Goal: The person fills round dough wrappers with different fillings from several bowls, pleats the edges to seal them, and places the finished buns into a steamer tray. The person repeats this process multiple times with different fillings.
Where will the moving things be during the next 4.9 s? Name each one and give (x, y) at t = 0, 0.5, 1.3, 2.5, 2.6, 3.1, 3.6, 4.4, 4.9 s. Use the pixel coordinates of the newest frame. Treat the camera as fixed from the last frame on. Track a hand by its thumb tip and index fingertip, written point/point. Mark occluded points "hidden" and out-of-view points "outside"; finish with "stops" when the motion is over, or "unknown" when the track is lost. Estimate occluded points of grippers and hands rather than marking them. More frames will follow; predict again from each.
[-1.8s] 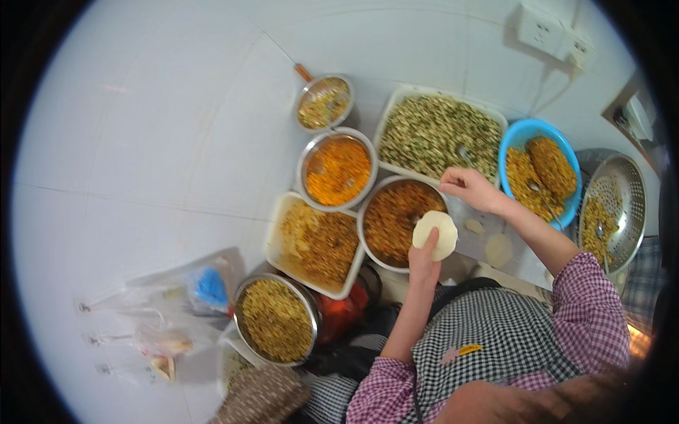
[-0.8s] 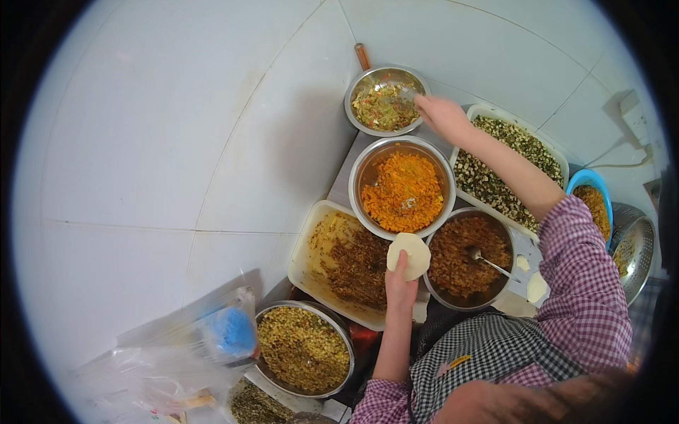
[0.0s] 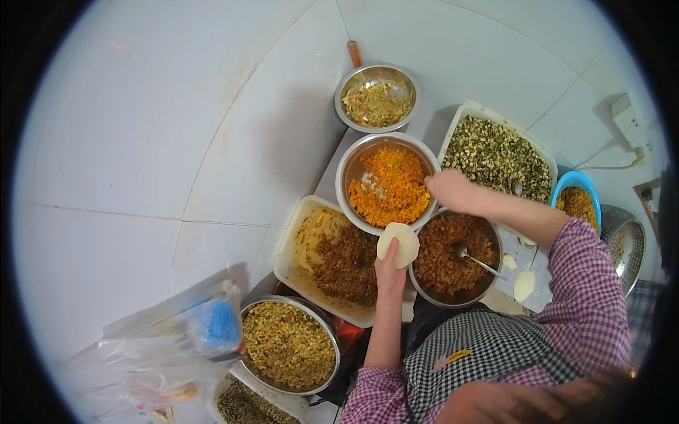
dough wrapper / bun with orange filling: (398, 244) (385, 224) (379, 197) (347, 210) (348, 215) (386, 193) (371, 199) (389, 195) (391, 193)
metal spoon: (412, 152) (420, 190) (410, 206) (411, 196) (414, 193) (402, 194) (404, 184) (404, 197) (409, 195)
left hand: (394, 239)/(392, 231) (373, 218)/(376, 212) (382, 180)/(377, 182) (322, 206)/(334, 192) (327, 214)/(337, 201) (365, 192)/(372, 180) (349, 187)/(356, 183) (369, 193)/(375, 179) (366, 184)/(378, 174)
right hand: (439, 189)/(438, 186) (423, 191)/(421, 186) (416, 213)/(412, 211) (421, 197)/(418, 197) (428, 196)/(423, 197) (433, 214)/(427, 204) (433, 190)/(429, 188) (433, 213)/(428, 206) (444, 201)/(437, 203)

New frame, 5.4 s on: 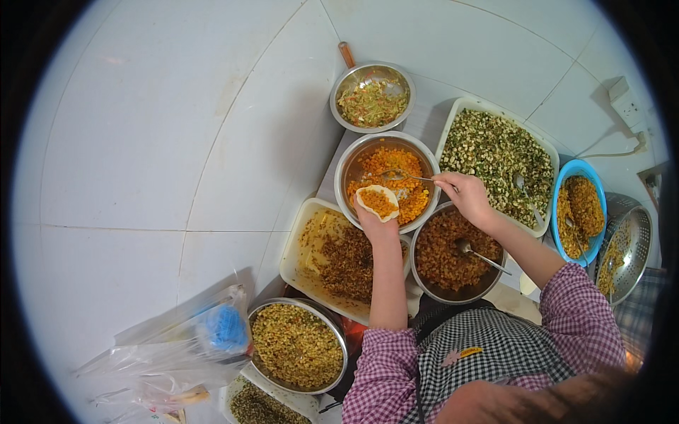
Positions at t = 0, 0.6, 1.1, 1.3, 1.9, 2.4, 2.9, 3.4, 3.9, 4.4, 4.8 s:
dough wrapper / bun with orange filling: (377, 201) (396, 206) (442, 203) (484, 212) (581, 246) (619, 275) (624, 280) (622, 290) (622, 296) (622, 289) (617, 291)
metal spoon: (407, 177) (425, 187) (442, 197) (450, 202) stops
left hand: (353, 194)/(362, 182) (370, 198)/(378, 180) (430, 189)/(428, 172) (464, 185)/(477, 172) (578, 249)/(573, 221) (614, 286)/(619, 255) (615, 291)/(621, 262) (613, 301)/(623, 273) (610, 304)/(626, 276) (618, 307)/(619, 265) (610, 305)/(618, 276)
right hand: (436, 183)/(434, 178) (434, 177)/(406, 179) (446, 245)/(439, 168) (498, 216)/(498, 155) (595, 259)/(601, 235) (630, 280)/(630, 274) (633, 292)/(635, 285) (632, 298)/(634, 292) (631, 301)/(634, 294) (632, 296)/(634, 291) (627, 300)/(629, 293)

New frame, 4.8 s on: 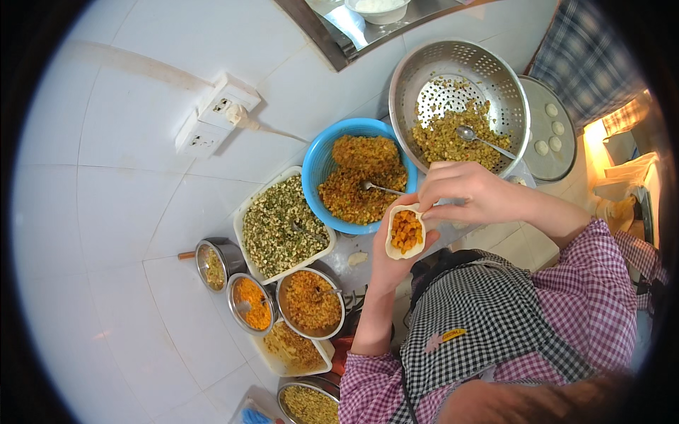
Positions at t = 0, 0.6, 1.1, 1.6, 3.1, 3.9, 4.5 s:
dough wrapper / bun with orange filling: (405, 231) (406, 238) (399, 237) (404, 220) (410, 238) (422, 241) (421, 243)
left hand: (437, 234)/(415, 195) (437, 238)/(412, 197) (431, 233)/(403, 197) (408, 230)/(386, 196) (400, 236)/(410, 212) (408, 241)/(413, 212) (412, 242)/(415, 213)
right hand: (431, 222)/(429, 210) (426, 230)/(420, 218) (415, 227)/(408, 215) (422, 213)/(421, 203) (423, 242)/(425, 231) (432, 242)/(435, 231) (432, 250)/(431, 240)

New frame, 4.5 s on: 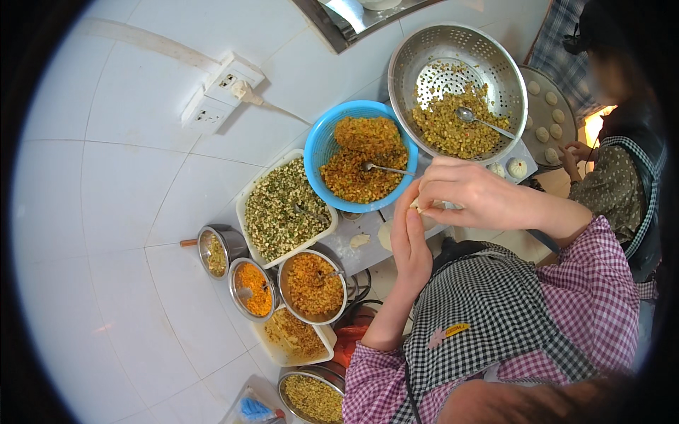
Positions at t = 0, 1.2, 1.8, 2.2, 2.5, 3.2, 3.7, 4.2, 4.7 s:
dough wrapper / bun with orange filling: (420, 211) (422, 205) (414, 197) (399, 213) (392, 201) (382, 203) (400, 202) (405, 196) (366, 224)
left hand: (410, 211)/(413, 182) (406, 222)/(410, 170) (370, 208)/(397, 175) (369, 212)/(392, 186) (369, 199)/(384, 177) (350, 209)/(372, 185) (360, 208)/(384, 177) (370, 201)/(391, 167) (331, 231)/(348, 197)
right hand: (431, 217)/(430, 205) (430, 210)/(433, 199) (422, 210)/(403, 174) (394, 247)/(382, 182) (380, 224)/(367, 179) (401, 209)/(406, 201) (401, 199)/(390, 185) (399, 190)/(397, 182) (352, 219)/(348, 216)

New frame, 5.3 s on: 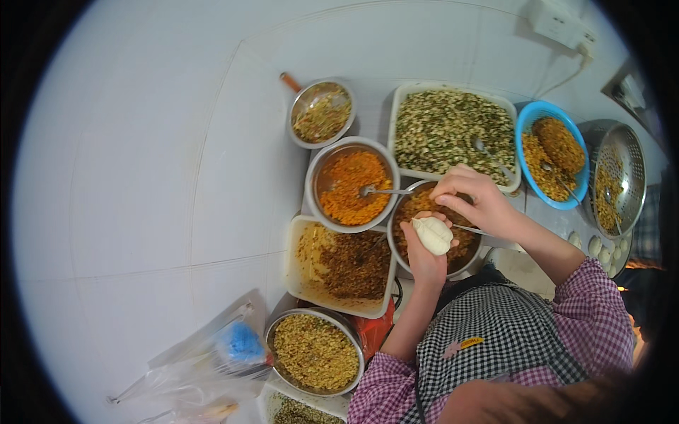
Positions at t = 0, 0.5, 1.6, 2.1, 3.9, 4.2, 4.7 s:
dough wrapper / bun with orange filling: (432, 234) (401, 256) (378, 245) (468, 237) (555, 261) (567, 269) (589, 299)
pleated bun with red streak: hidden hidden hidden hidden (570, 261) (579, 269) (597, 290)
pleated white oval bun: (594, 246) (594, 246) (594, 246) (594, 246) (595, 243) (610, 254) (612, 255)
left hand: (401, 222)/(429, 211) (381, 250)/(398, 238) (355, 239)/(372, 227) (439, 221)/(469, 212) (554, 235)/(563, 255) (565, 246)/(573, 265) (580, 282)/(592, 293)
right hand: (438, 201)/(435, 195) (375, 180)/(374, 177) (372, 241)/(373, 239) (481, 231)/(486, 224) (576, 250)/(584, 237) (593, 261)/(597, 247) (601, 258)/(604, 246)

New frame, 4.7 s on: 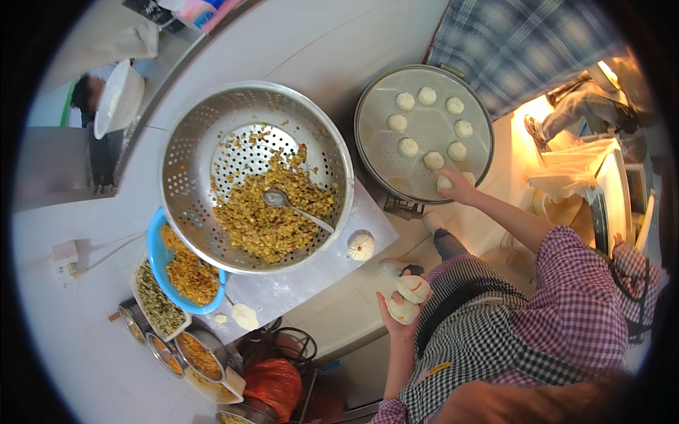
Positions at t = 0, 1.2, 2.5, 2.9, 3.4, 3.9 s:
dough wrapper / bun with orange filling: (402, 308) (464, 273) (454, 240) (444, 201) (383, 162) (386, 157)
pleated bun with red streak: (413, 288) (465, 252) (401, 180) (404, 174) stops
pleated white oval bun: (445, 184) (421, 186) (423, 181) stops
left hand: (374, 294)/(397, 304) (437, 273)/(456, 261) (427, 244)/(443, 227) (422, 224)/(430, 199) (432, 238)/(436, 221) (435, 235)/(438, 219)
right hand: (437, 193)/(431, 174) (424, 187)/(413, 191) (413, 191)/(398, 188) (451, 211)/(430, 207) (397, 159)/(389, 167) (400, 158)/(379, 156)

